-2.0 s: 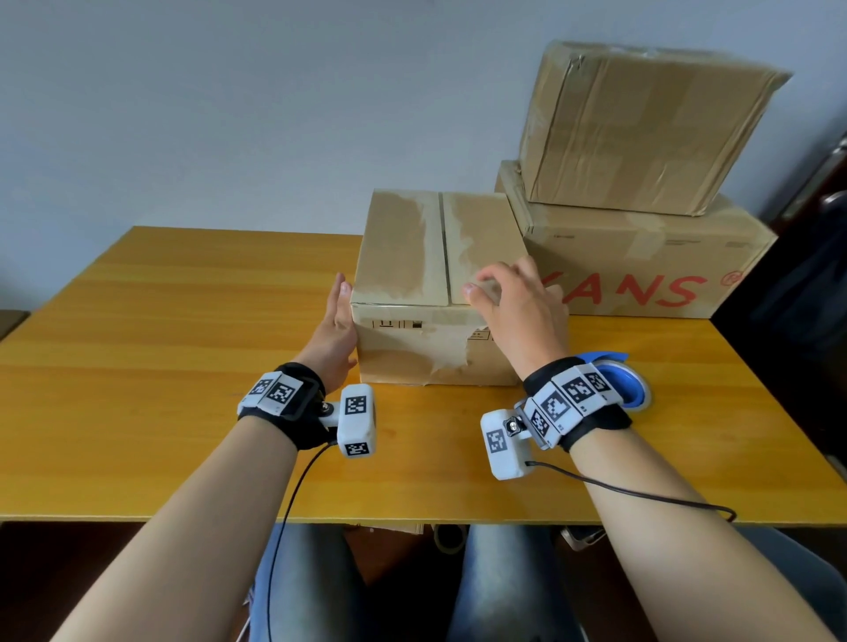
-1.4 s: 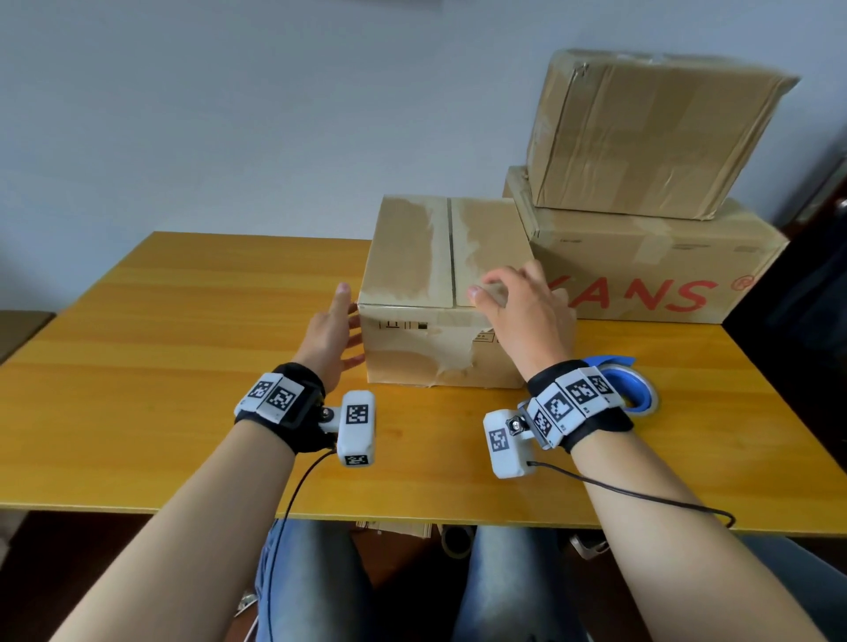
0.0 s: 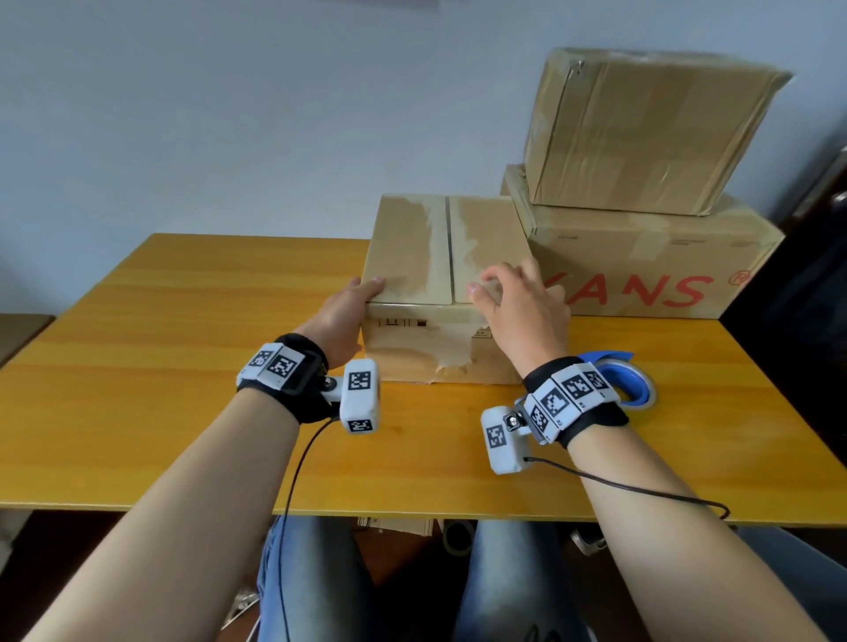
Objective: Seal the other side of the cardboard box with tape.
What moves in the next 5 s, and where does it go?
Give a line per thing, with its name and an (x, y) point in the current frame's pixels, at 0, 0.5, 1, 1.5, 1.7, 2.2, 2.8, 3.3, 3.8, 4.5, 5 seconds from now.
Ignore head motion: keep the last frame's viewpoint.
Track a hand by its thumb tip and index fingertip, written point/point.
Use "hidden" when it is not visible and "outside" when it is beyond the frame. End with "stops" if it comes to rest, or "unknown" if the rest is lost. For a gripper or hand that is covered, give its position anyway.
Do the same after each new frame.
left hand: (389, 277)/(367, 280) (424, 287)/(353, 255) (419, 288)/(381, 268) (399, 283)/(363, 261) (395, 279)/(363, 260) (396, 280)/(368, 262) (397, 281)/(362, 265) (398, 281)/(357, 268) (398, 282)/(355, 272) (397, 281)/(349, 258) (509, 297)/(495, 294)
right hand: (474, 286)/(487, 284) (441, 287)/(486, 286) (500, 286)/(544, 264) (517, 285)/(527, 278) (536, 291)/(535, 292) (538, 312)/(534, 310) (533, 305)/(537, 303) (531, 300)/(528, 294) (521, 301)/(522, 308) (540, 328)/(537, 323) (506, 300)/(503, 295)

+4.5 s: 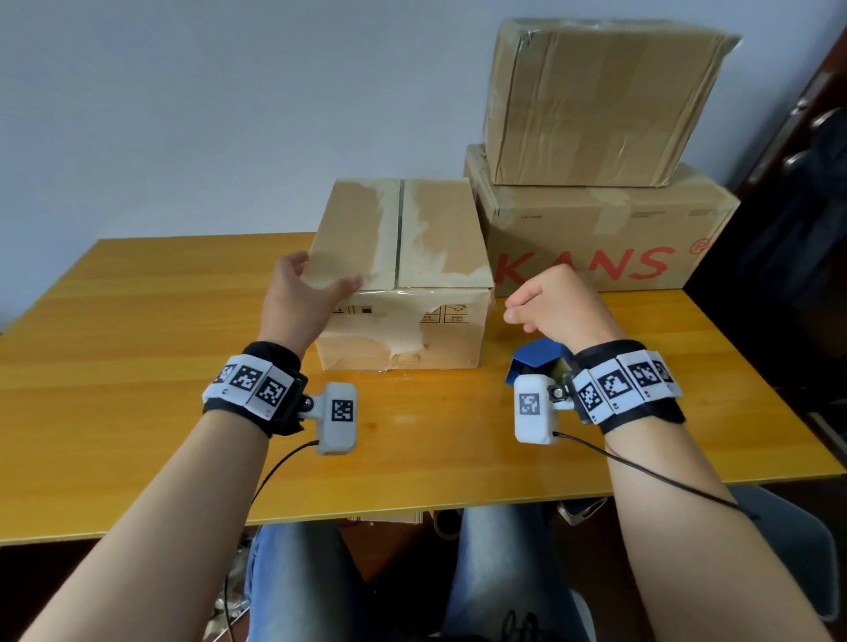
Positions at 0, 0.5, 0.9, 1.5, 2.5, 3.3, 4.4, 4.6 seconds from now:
left hand: (356, 273)/(305, 252) (473, 281)/(458, 279) (464, 293)/(453, 284) (469, 292)/(455, 287) (442, 290)/(438, 285) (422, 280)/(392, 288) (380, 290)/(377, 274) (364, 287)/(357, 274)
right hand: (506, 310)/(503, 306) (470, 285)/(466, 280) (477, 304)/(468, 282) (494, 296)/(493, 301) (446, 271)/(445, 284) (421, 285)/(453, 289) (430, 283)/(458, 282) (439, 288)/(455, 284)

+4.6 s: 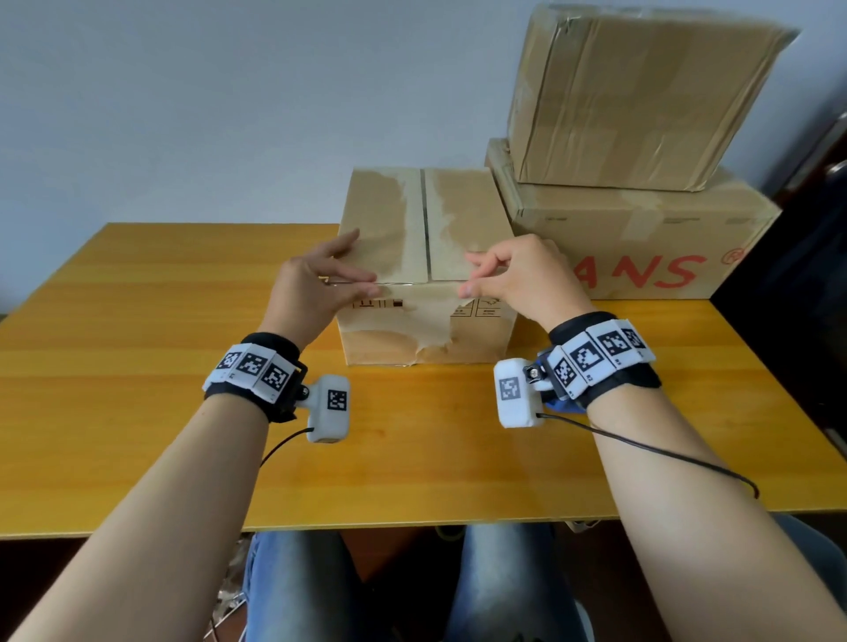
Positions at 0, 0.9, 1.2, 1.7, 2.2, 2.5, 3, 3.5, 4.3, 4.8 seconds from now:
small cardboard box with torn tape marks: (426, 265) (426, 265) (426, 265) (426, 265) (426, 265) (429, 269) (427, 265) (430, 264) (419, 222) (419, 219)
left hand: (378, 288)/(372, 275) (341, 286)/(336, 255) (342, 282)/(329, 277) (336, 287)/(333, 283) (340, 273)/(336, 278) (349, 263)/(336, 311) (339, 253)/(331, 290) (340, 276)/(331, 284) (321, 310)/(319, 280) (330, 324)/(317, 319)
right hand: (458, 293)/(475, 290) (463, 291)/(478, 289) (464, 290)/(477, 290) (473, 289)/(481, 286) (499, 265)/(540, 237) (503, 266)/(506, 283) (503, 261)/(514, 277) (501, 292)/(529, 282) (482, 335)/(510, 286) (478, 300)/(513, 232)

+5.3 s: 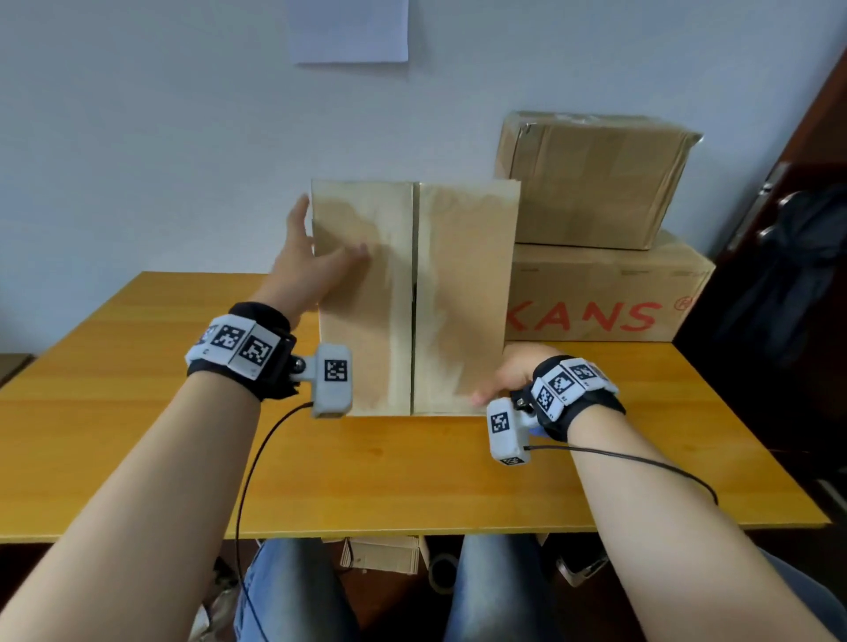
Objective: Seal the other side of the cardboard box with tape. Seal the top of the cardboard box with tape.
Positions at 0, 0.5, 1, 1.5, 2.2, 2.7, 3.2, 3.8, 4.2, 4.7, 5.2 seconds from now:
small cardboard box with torn tape marks: (414, 298) (413, 306) (402, 255) (403, 275) (415, 276) (417, 306) stops
blue tape dispenser: (543, 417) (543, 417) (543, 417) (543, 417) (543, 417) (543, 417) (554, 397) (568, 324) (535, 247) (511, 246) (496, 252)
left hand: (361, 242)/(304, 200) (323, 181)/(328, 218) (374, 158)/(382, 148) (362, 208)/(336, 173) (387, 266)/(376, 265) (389, 309)/(344, 289) (467, 319)/(458, 291) (449, 286)/(458, 279) (475, 250)/(476, 258) (448, 228)/(450, 248) (437, 255)/(435, 264)
right hand: (467, 406)/(492, 395) (512, 182)/(501, 209) (476, 282)/(481, 286) (446, 279)/(483, 249) (487, 266)/(472, 281) (495, 314)/(481, 313) (593, 391)/(569, 366) (584, 350)/(589, 321) (540, 287)/(558, 250) (523, 278)/(535, 236) (525, 280)/(523, 233)

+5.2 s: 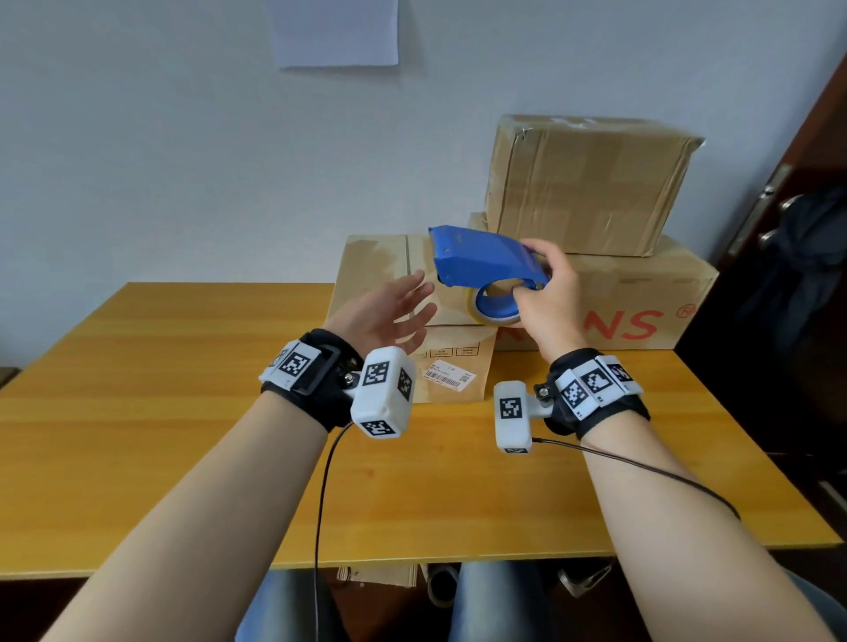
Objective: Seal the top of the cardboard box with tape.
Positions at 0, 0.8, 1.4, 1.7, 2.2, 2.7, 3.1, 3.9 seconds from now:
blue tape dispenser: (490, 270) (491, 277) (543, 279) (542, 289) (517, 291) (539, 296) (542, 302) (577, 315)
left hand: (429, 270)/(427, 279) (405, 269)/(410, 281) (330, 268)/(338, 280) (335, 280)/(342, 292) (311, 276)/(318, 287) (325, 281)/(331, 289) (329, 291)/(334, 301) (304, 299)/(313, 309)
right hand: (521, 294)/(519, 245) (540, 284)/(533, 239) (593, 289)/(584, 244) (579, 286)/(584, 253) (549, 295)/(550, 250) (586, 302)/(585, 257) (583, 309)/(588, 268) (612, 328)/(633, 281)

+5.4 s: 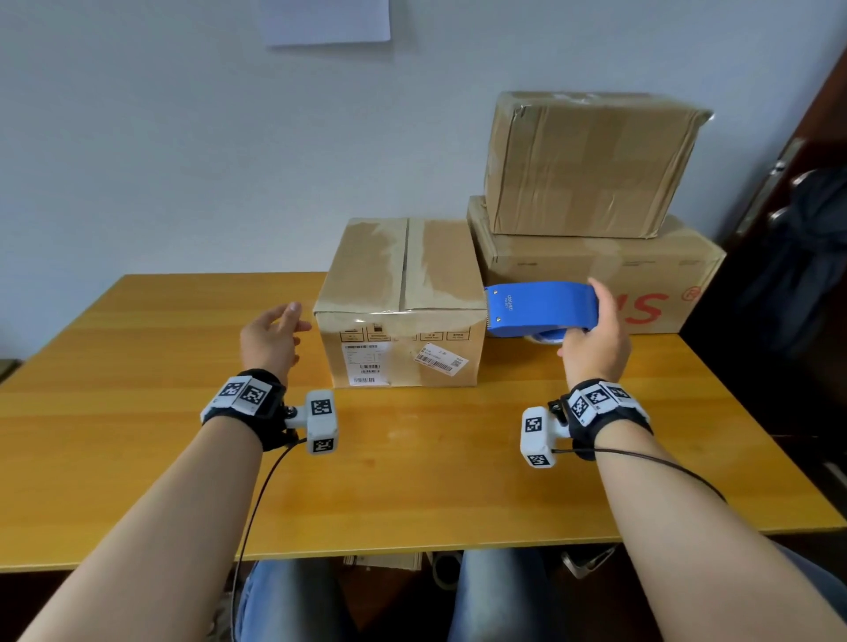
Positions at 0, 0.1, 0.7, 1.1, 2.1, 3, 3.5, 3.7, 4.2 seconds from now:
small cardboard box with torn tape marks: (402, 302) (402, 302) (402, 302) (388, 297) (392, 296) (387, 294) (386, 292) stops
blue tape dispenser: (541, 310) (539, 312) (502, 311) (508, 309) (536, 313) (518, 304) (513, 295) (524, 322) (535, 395)
left hand: (294, 301)/(293, 306) (301, 300)/(288, 304) (363, 283)/(391, 265) (430, 297)/(446, 273) (435, 296)/(455, 282) (441, 312)/(473, 312) (436, 304)/(475, 304) (451, 311)/(491, 325) (469, 291)/(475, 260)
right hand: (577, 328)/(595, 278) (573, 330)/(590, 283) (544, 327)/(548, 282) (551, 327)/(555, 286) (580, 330)/(584, 287) (572, 289)/(531, 259) (565, 265)/(528, 262) (560, 282)/(529, 278) (579, 390)/(585, 392)

